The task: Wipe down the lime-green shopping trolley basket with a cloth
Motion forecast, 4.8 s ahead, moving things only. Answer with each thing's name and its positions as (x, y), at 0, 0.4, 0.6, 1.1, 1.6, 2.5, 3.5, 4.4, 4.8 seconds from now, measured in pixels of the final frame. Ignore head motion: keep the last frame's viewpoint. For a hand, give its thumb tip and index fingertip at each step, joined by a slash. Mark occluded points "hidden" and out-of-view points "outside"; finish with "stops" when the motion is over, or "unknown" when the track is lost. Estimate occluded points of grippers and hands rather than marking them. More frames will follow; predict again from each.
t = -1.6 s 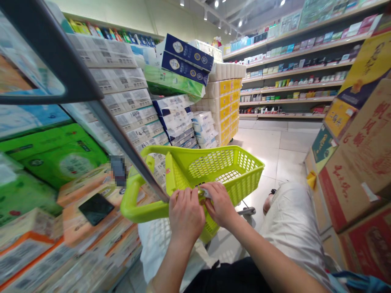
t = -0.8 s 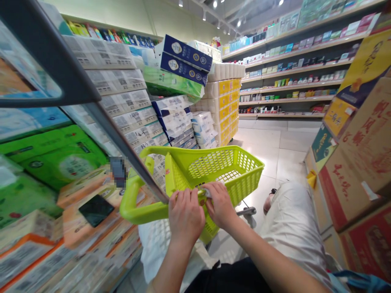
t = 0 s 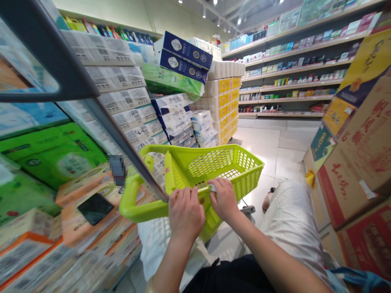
small white cloth: (212, 188) (213, 188) (204, 194) (201, 193) (204, 191) (204, 189) (212, 186) (226, 184) (227, 185)
left hand: (195, 202)/(198, 190) (194, 203)/(198, 191) (195, 203)/(197, 191) (195, 202)/(198, 191) (193, 202)/(197, 191) (190, 198)/(194, 189) (205, 197)/(209, 184) (202, 196)/(205, 185) (201, 196)/(205, 185)
right hand: (213, 193)/(206, 185) (215, 192)/(207, 185) (207, 198)/(198, 190) (205, 198)/(196, 190) (207, 196)/(199, 189) (207, 194)/(200, 186) (217, 191)/(210, 184) (228, 190)/(221, 183) (228, 189)/(221, 183)

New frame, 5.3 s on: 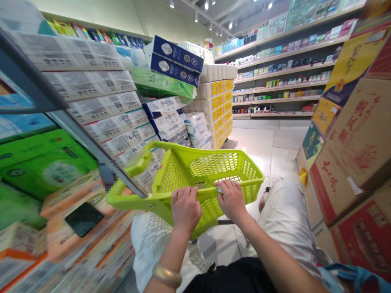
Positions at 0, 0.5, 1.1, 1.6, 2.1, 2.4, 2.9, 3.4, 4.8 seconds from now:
small white cloth: (219, 190) (211, 190) (217, 189) (213, 191) (213, 192) (209, 193) (204, 193) stops
right hand: (222, 192)/(215, 186) (212, 194)/(206, 188) (220, 193)/(213, 187) (215, 195)/(208, 188) (215, 197)/(207, 189) (212, 197)/(203, 190) (209, 198)/(200, 190) stops

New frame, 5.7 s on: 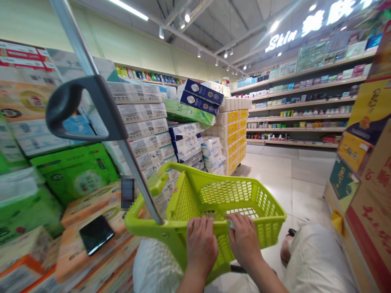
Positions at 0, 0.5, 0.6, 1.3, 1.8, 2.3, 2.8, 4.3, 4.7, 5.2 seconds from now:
small white cloth: (231, 224) (227, 222) (218, 224) (231, 222) (231, 220) (231, 222) (232, 221) (230, 220) (215, 220) (215, 219)
left hand: (210, 232)/(213, 222) (210, 232)/(214, 221) (211, 230)/(214, 221) (208, 232)/(214, 219) (208, 232)/(214, 219) (207, 232)/(213, 219) (206, 231)/(212, 219) (205, 229)/(211, 217) stops
right hand: (234, 228)/(224, 218) (231, 229)/(221, 218) (224, 231)/(213, 219) (235, 228)/(225, 216) (236, 227)/(226, 215) (235, 228)/(225, 217) (236, 228)/(226, 215) (234, 226)/(224, 213) (221, 228)/(211, 216) (220, 226)/(211, 214)

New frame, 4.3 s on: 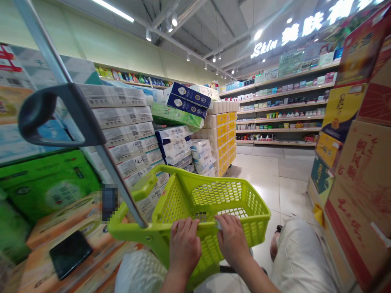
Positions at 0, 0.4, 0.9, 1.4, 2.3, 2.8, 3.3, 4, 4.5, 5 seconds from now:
small white cloth: (219, 225) (204, 226) (203, 225) (215, 223) (240, 217) (239, 217) (229, 219) (239, 219) (227, 220) (224, 225)
left hand: (193, 236)/(199, 223) (193, 236)/(199, 223) (191, 234)/(199, 221) (208, 233)/(211, 214) (207, 234)/(210, 217) (205, 232)/(209, 217) (204, 233)/(209, 216) (204, 233)/(209, 218) (203, 235)/(209, 218) (203, 237)/(209, 222)
right hand: (223, 230)/(213, 218) (210, 233)/(199, 222) (209, 232)/(199, 220) (221, 229)/(211, 217) (243, 223)/(235, 211) (242, 222)/(234, 212) (233, 225)/(224, 214) (242, 223)/(233, 213) (231, 227)/(222, 215) (230, 232)/(220, 217)

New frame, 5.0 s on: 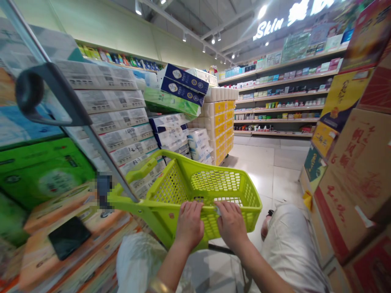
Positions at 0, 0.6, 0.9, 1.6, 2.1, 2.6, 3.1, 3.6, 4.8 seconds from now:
lime-green shopping trolley: (195, 195) (196, 196) (198, 196) (197, 196) (198, 196) (198, 196) (198, 196) (203, 197) (206, 192)
small white cloth: (218, 210) (224, 211) (207, 213) (221, 213) (216, 212) (213, 212) (213, 213) (217, 213) (237, 221)
left hand: (198, 220)/(204, 207) (198, 220)/(204, 209) (201, 219)/(205, 209) (198, 221)/(204, 210) (199, 221)/(205, 210) (201, 221)/(206, 209) (202, 222)/(207, 211) (209, 223)/(214, 212) (197, 212)/(204, 206)
right hand: (223, 215)/(214, 203) (227, 217)/(219, 204) (210, 216)/(203, 204) (226, 218)/(217, 205) (220, 218)/(212, 206) (218, 217)/(210, 206) (217, 218)/(209, 207) (221, 218)/(213, 207) (243, 228)/(234, 212)

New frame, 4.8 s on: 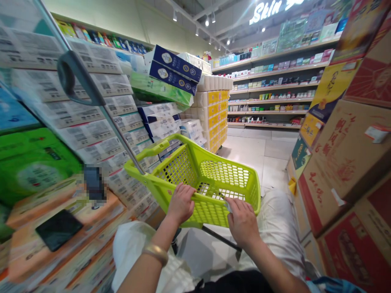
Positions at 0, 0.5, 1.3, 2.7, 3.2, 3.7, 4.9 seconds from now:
small white cloth: (229, 207) (217, 215) (226, 220) (237, 211) (218, 204) (224, 199) (210, 207)
left hand: (190, 201)/(197, 195) (193, 205)/(199, 187) (203, 218)/(210, 200) (217, 236)/(217, 233) (202, 221)/(201, 209) (201, 214)/(201, 201) (202, 216)/(203, 202)
right hand: (233, 213)/(225, 199) (224, 222)/(214, 204) (229, 223)/(223, 222) (236, 210)/(235, 209) (218, 208)/(215, 202) (229, 205)/(224, 199) (207, 209)/(205, 211)

